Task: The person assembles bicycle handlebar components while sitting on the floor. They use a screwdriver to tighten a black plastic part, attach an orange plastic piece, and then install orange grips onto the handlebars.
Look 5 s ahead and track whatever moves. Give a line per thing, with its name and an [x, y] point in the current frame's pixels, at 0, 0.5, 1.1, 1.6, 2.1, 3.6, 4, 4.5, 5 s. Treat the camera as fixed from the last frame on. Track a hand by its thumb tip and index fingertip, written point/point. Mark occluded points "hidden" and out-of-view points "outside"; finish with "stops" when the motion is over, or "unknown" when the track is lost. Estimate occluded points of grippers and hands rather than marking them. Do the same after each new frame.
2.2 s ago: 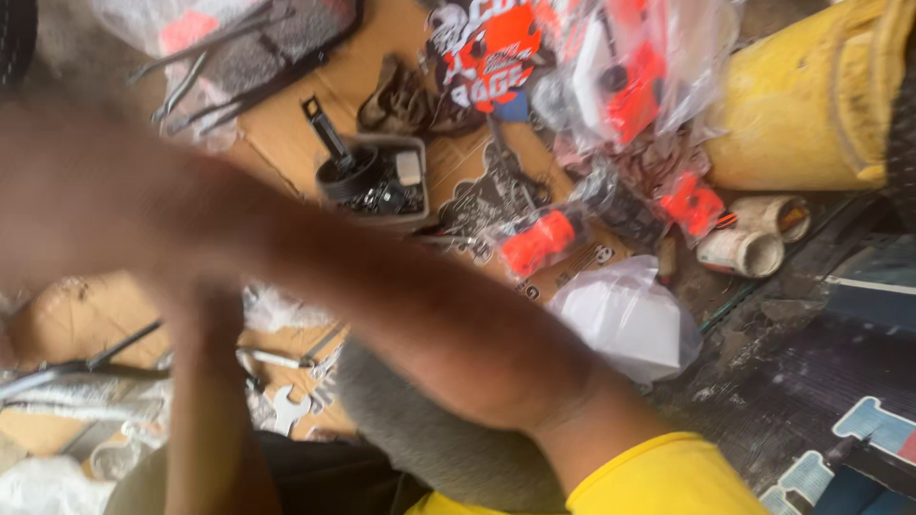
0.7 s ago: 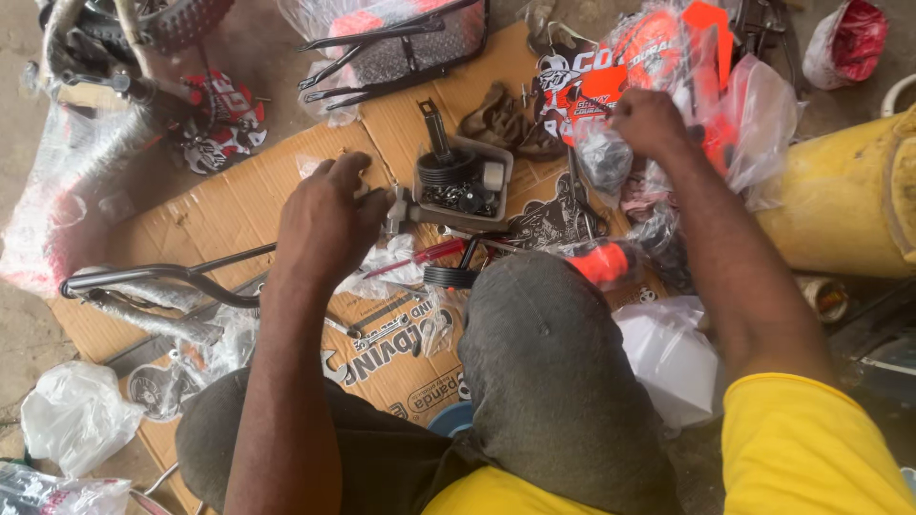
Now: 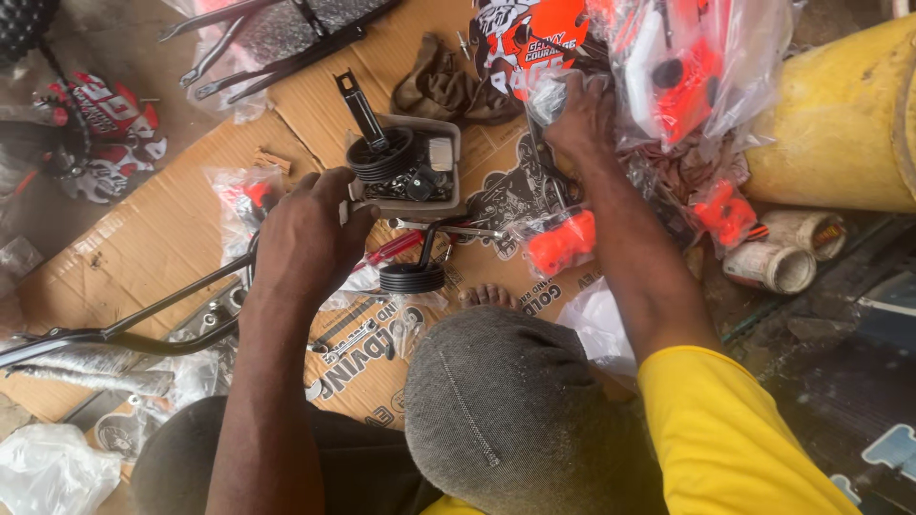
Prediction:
black metal handlebar: [165, 326] [191, 315] [189, 311] [128, 347] [134, 354] stops
clear bag of metal hardware: [548, 97] [382, 287] stops
orange brake lever: [724, 212] [724, 212] [751, 230] [538, 60] [300, 388] [309, 235] [247, 324] [229, 342] [229, 329]
orange brake lever: hidden hidden hidden [533, 70] hidden [348, 231] [331, 280] [337, 301] [323, 302]
clear plastic brake lever bag: [721, 209] [721, 209] [748, 230] [550, 63] [300, 396] [301, 254] [225, 362] [227, 369] [221, 361]
bagged orange and black plastic part: [684, 89] [684, 89] [684, 89] [684, 89] [684, 89] [490, 136] [373, 291] [376, 269] [379, 253]
left hand: [372, 211]/[350, 176] [408, 226]/[390, 185] [410, 235]/[392, 199] [287, 327]/[241, 284] [297, 316]/[247, 276] [280, 248]/[282, 238] [184, 359]/[204, 328] [196, 374]/[183, 376] [212, 384]/[194, 378]
right hand: [540, 125]/[570, 67] [571, 178]/[583, 153] [697, 183]/[712, 186] [624, 76]/[622, 74] [231, 361]/[211, 363] [503, 108]/[513, 106] [289, 327]/[242, 256] [254, 359]/[223, 321] [253, 370]/[236, 333]

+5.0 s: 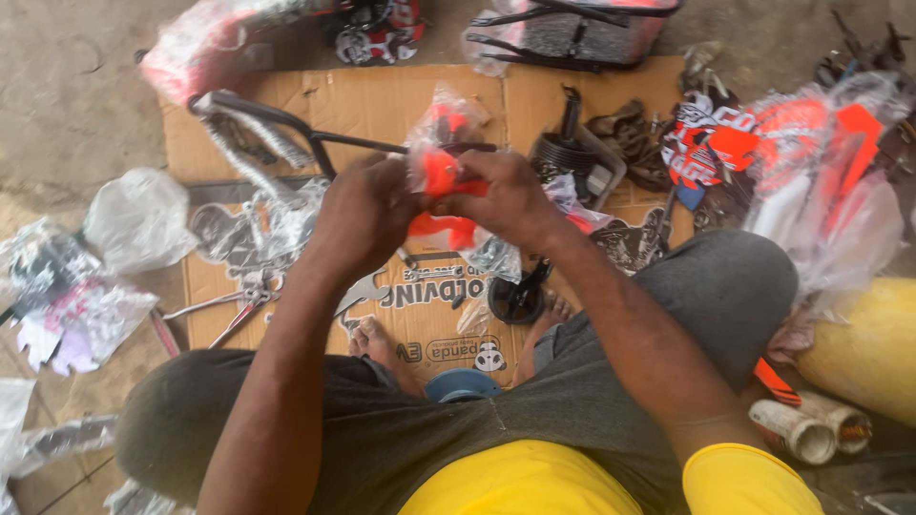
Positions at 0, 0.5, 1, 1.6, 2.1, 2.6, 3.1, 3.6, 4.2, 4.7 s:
black metal handlebar: [323, 154] [323, 154] [323, 154] [323, 154] [323, 154] [323, 154] [330, 151] [278, 118] [316, 183] [316, 183]
orange brake lever: [444, 175] [468, 187] [471, 143] [424, 196] [311, 50] stops
orange brake lever: [444, 229] [469, 225] [493, 176] [433, 222] [341, 53] stops
clear plastic brake lever bag: [441, 186] [456, 208] [459, 170] [407, 201] [450, 194] [439, 213] [429, 205] stops
orange and black handlebar grip: [455, 123] [455, 123] [455, 123] [455, 123] [455, 123] [455, 123] [455, 123] [404, 92] [381, 148] [385, 150]
orange and black handlebar grip: [441, 124] [441, 124] [441, 124] [441, 124] [441, 124] [441, 124] [441, 124] [403, 102] [375, 184] [379, 182]
clear plastic grip bag: [449, 117] [449, 117] [449, 117] [449, 117] [449, 117] [449, 117] [449, 117] [403, 97] [368, 138] [321, 158]
left hand: [423, 197]/[411, 186] [442, 213]/[436, 219] [451, 237]/[423, 206] [384, 177]/[381, 180] [317, 147]/[317, 161] [415, 238]/[406, 194] [404, 199]/[395, 169] [385, 161]/[366, 116] [315, 124]/[302, 128] [322, 141]/[298, 143]
right hand: [442, 212]/[450, 179] [458, 217]/[485, 187] [493, 158]/[501, 152] [420, 182]/[427, 181] [537, 118]/[531, 129] [454, 198]/[456, 199] [469, 129]/[479, 118] [423, 96]/[425, 84] [426, 134]/[425, 120] [451, 261]/[440, 259]

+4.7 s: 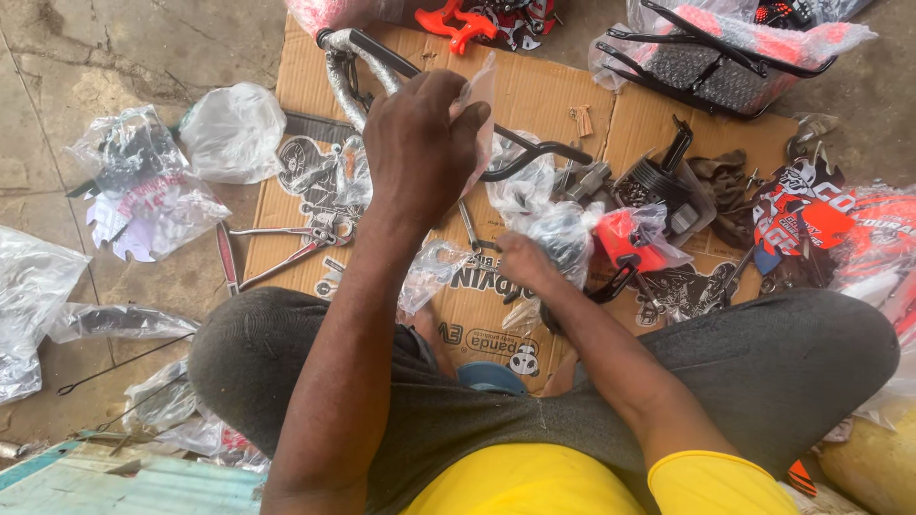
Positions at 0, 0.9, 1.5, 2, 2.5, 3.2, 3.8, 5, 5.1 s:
black metal handlebar: [494, 160] [494, 160] [494, 160] [494, 160] [494, 160] [494, 160] [494, 160] [471, 142] [465, 139]
orange and black handlebar grip: [526, 132] [538, 138] [518, 155] [540, 180] [559, 202] [507, 202] [565, 165] [527, 189] [527, 189]
orange and black handlebar grip: [510, 162] [523, 164] [503, 174] [523, 200] [540, 224] [492, 219] [537, 164] [532, 212] [532, 212]
clear plastic grip bag: [479, 122] [540, 131] [533, 153] [568, 166] [569, 208] [526, 146] [577, 147] [387, 43] outside
left hand: [481, 106]/[460, 101] [513, 103]/[500, 112] [527, 115]/[514, 124] [566, 189]/[566, 192] [562, 159]/[552, 167] [509, 113]/[513, 136] [531, 140]/[545, 159] [312, 45]/[311, 41] [53, 51]/[56, 46]
right hand: [511, 258]/[500, 253] [526, 233]/[531, 218] [570, 193]/[569, 180] [588, 170]/[590, 173] [609, 152]/[566, 153] [498, 254]/[502, 221] [556, 183]/[582, 143] [573, 151]/[569, 150] [565, 151]/[561, 149]

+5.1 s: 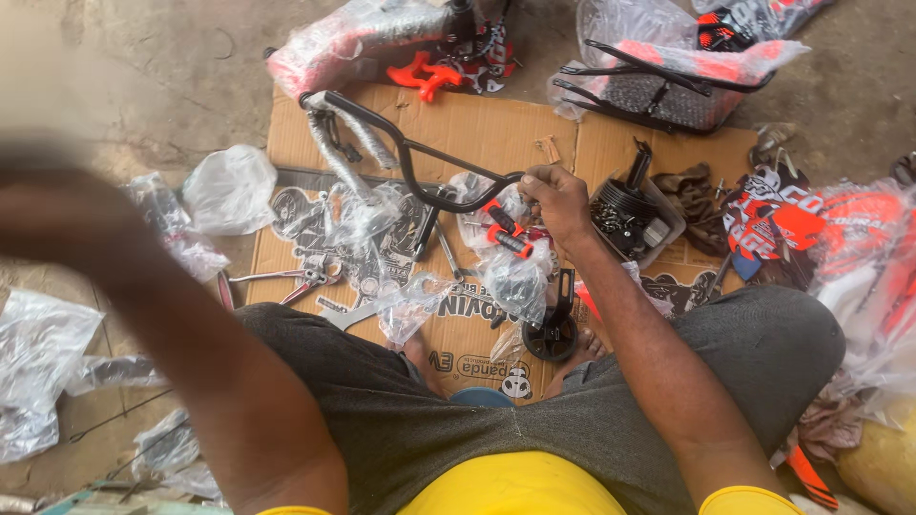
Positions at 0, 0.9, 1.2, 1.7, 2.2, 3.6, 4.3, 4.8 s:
black metal handlebar: [432, 177] [430, 178] [427, 173] [432, 177] [431, 181] [433, 133] stops
orange brake lever: [415, 73] [415, 73] [415, 73] [415, 73] [415, 73] [577, 193] [505, 135] [527, 167]
orange brake lever: [438, 79] [438, 79] [438, 79] [438, 79] [438, 79] [549, 133] [481, 196] [503, 219]
clear plastic grip bag: [50, 86] hidden hidden hidden [234, 215] stops
crumpled clear plastic wrap: [409, 308] [413, 297] [367, 235] [342, 219] hidden hidden hidden hidden
left hand: [63, 139]/[66, 135] [409, 339]/[413, 312] [376, 287]/[375, 262] [349, 241]/[340, 238] [393, 188]/[380, 178] [521, 170]/[524, 174] [475, 123]/[481, 133] [515, 170]/[510, 145]
right hand: [528, 180]/[525, 178] [480, 210]/[478, 203] [467, 210]/[467, 205] [498, 217]/[501, 210] [519, 178]/[524, 174] [621, 158]/[597, 135] [517, 191]/[512, 177] [532, 178]/[515, 166]

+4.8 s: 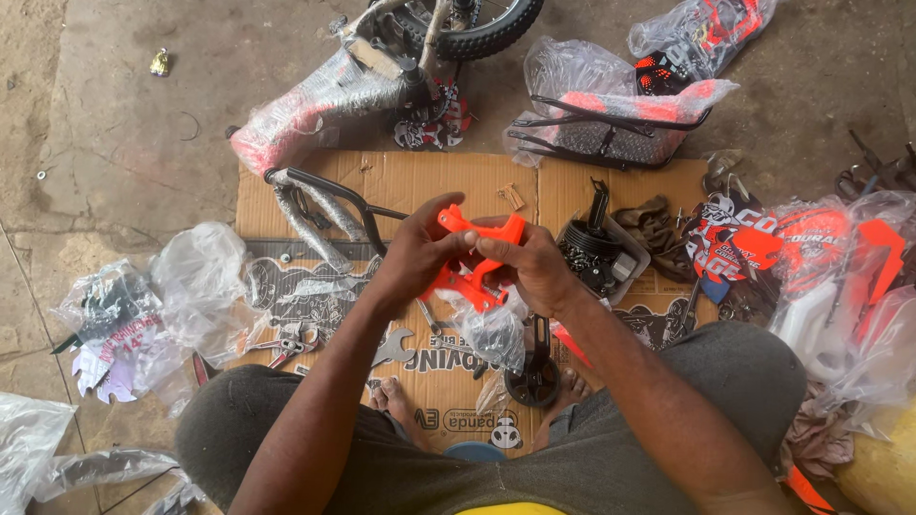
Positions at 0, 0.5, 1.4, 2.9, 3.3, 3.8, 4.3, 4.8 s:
black metal handlebar: [372, 226] [372, 226] [372, 226] [437, 247] [427, 270] [388, 283] [387, 274] [388, 274]
orange brake lever: [484, 229] [516, 223] [472, 247] [633, 157] [526, 203] [511, 196] [515, 216] [524, 239]
orange brake lever: [465, 282] [517, 270] [482, 270] [510, 281] stops
left hand: [471, 236]/[465, 209] [506, 250]/[489, 250] [457, 233]/[459, 234] [434, 254]/[425, 259] [431, 274]/[425, 273] [475, 268]/[470, 254] [459, 256]/[459, 247] [478, 278]/[474, 269]
right hand: [487, 242]/[473, 228] [540, 192]/[530, 205] [498, 262]/[502, 241] [594, 166]/[593, 166] [503, 229]/[508, 230] [487, 210]/[487, 205] [545, 192]/[497, 211] [510, 253]/[503, 255]

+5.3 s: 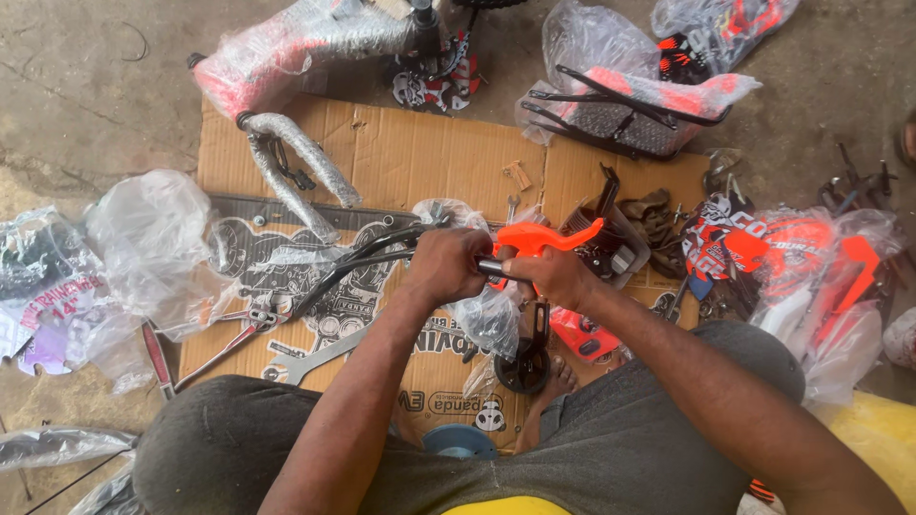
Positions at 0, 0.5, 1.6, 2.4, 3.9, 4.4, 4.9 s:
black metal handlebar: [405, 240] [395, 234] [379, 240] stops
orange brake lever: [532, 239] [528, 226] [513, 186] [490, 179] [445, 182] [450, 170] [448, 167]
orange and black handlebar grip: [487, 276] [487, 276] [487, 276] [487, 276] hidden [476, 269] [626, 202]
left hand: [488, 266]/[484, 253] [474, 255]/[473, 243] [450, 225]/[445, 223] [456, 228]/[452, 219] [446, 213]/[438, 212] [441, 207]/[436, 206] [449, 209]/[437, 209]
right hand: [504, 264]/[505, 268] [498, 247]/[487, 243] [526, 239]/[475, 186] [498, 245]/[450, 198] [449, 265]/[423, 247] [479, 278]/[476, 248] [628, 205]/[636, 170]

